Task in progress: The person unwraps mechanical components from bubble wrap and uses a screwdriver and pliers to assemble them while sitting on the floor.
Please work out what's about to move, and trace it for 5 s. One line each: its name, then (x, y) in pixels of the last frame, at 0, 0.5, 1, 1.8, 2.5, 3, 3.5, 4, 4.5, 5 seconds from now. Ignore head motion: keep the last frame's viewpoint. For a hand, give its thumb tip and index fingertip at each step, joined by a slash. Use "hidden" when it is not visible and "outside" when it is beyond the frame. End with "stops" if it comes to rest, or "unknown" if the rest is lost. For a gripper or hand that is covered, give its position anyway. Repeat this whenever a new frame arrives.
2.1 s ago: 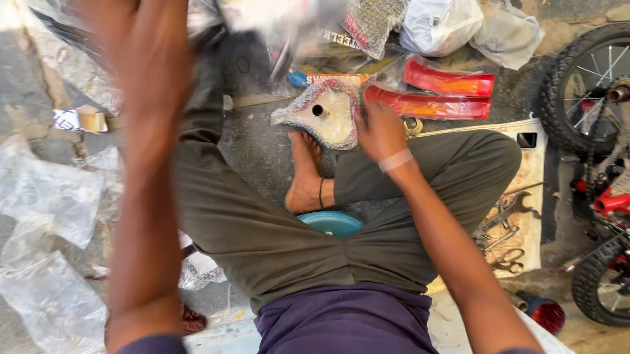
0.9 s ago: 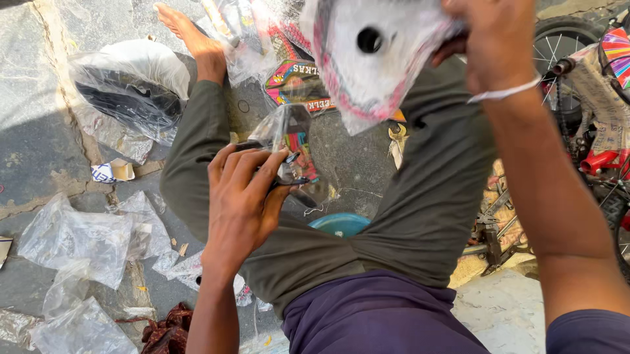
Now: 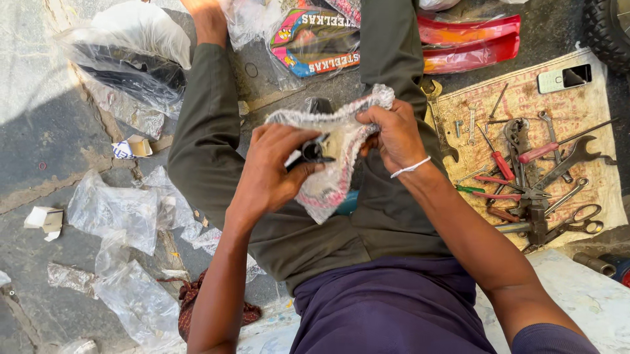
bubble-wrapped bicycle saddle with black post: (325, 148) (313, 131) (297, 146) (257, 169) (307, 160) (311, 152) (314, 151) (317, 161) (319, 179) (317, 180)
plastic-wrapped backrest with black tube frame: (317, 110) (336, 174) (338, 175) (313, 161) (331, 121) (335, 114) (332, 115) (324, 123) (307, 128) (302, 128)
silver slip-joint pliers: (516, 146) (516, 146) (516, 146) (514, 143) (565, 120) (536, 122) (519, 146) (568, 121) (364, 205) (350, 199)
left hand: (321, 165)/(316, 131) (299, 139)/(284, 121) (288, 151)/(271, 142) (233, 181)/(222, 170) (306, 170)/(291, 159) (309, 166)/(292, 153) (317, 164)/(296, 151) (317, 178)/(301, 160) (327, 207)/(308, 182) (326, 213)/(309, 188)
right hand: (363, 113)/(356, 111) (346, 107)/(341, 106) (430, 130)/(419, 128) (505, 164)/(514, 155) (542, 130)/(552, 131) (519, 131)/(508, 137) (501, 150)/(504, 150) (547, 128)/(542, 131) (404, 253)/(378, 236) (400, 241)/(378, 236)

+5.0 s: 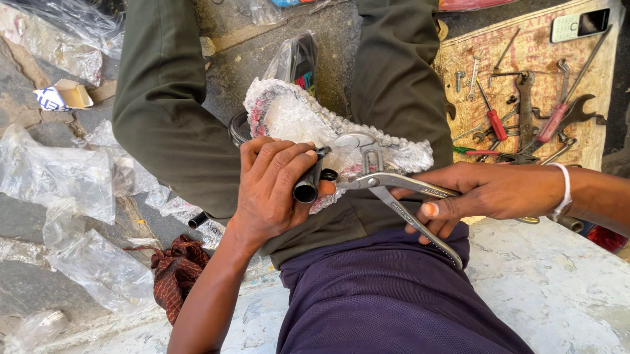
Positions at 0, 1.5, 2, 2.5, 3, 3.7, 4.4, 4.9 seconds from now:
bubble-wrapped bicycle saddle with black post: (320, 140) (326, 148) (331, 146) (314, 126) (324, 112) (338, 143) stops
plastic-wrapped backrest with black tube frame: (298, 69) (312, 67) (314, 67) (320, 73) (313, 53) (300, 72) (294, 73) (290, 75)
silver slip-joint pliers: (379, 182) (381, 195) (385, 195) (529, 113) (466, 115) stops
short silver bolt: (459, 82) (459, 82) (459, 82) hidden hidden (368, 160) (363, 167) (364, 167)
left hand: (334, 182)/(312, 154) (336, 196)/(323, 159) (344, 200)/(331, 164) (317, 159)/(288, 128) (327, 154)/(295, 121) (353, 198)/(358, 167) (360, 200)/(362, 179) (367, 194)/(365, 178)
right hand: (426, 213)/(392, 201) (408, 221)/(403, 232) (390, 225)/(386, 203) (488, 144)/(488, 155) (467, 77)/(472, 73) (372, 146)/(367, 127) (376, 166)/(364, 159) (377, 168)/(369, 160)

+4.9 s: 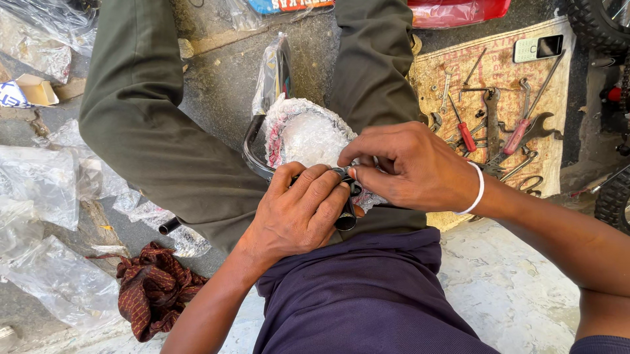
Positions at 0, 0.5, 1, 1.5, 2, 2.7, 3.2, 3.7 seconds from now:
bubble-wrapped bicycle saddle with black post: (320, 146) (324, 143) (328, 144) (329, 146) (319, 144) (332, 137) (331, 137) (330, 125)
plastic-wrapped backrest with black tube frame: (274, 77) (280, 75) (283, 75) (283, 76) (270, 80) (262, 82) (262, 81) (283, 65)
short silver bolt: (345, 173) (351, 173) (353, 173) (356, 178) (349, 173) (342, 155) (341, 153) hidden
left hand: (346, 200)/(346, 183) (347, 199)/(350, 182) (348, 201)/(352, 183) (356, 204)/(355, 186) (344, 204)/(346, 181) (336, 197)/(333, 168) (337, 195)/(333, 163) (318, 174)/(322, 143)
right hand: (358, 174)/(349, 166) (362, 175)/(350, 161) (361, 175)/(347, 171) (364, 180)/(350, 178) (376, 185)/(371, 172) (352, 185)/(360, 180) (354, 182)/(358, 173) (374, 175)/(380, 163)

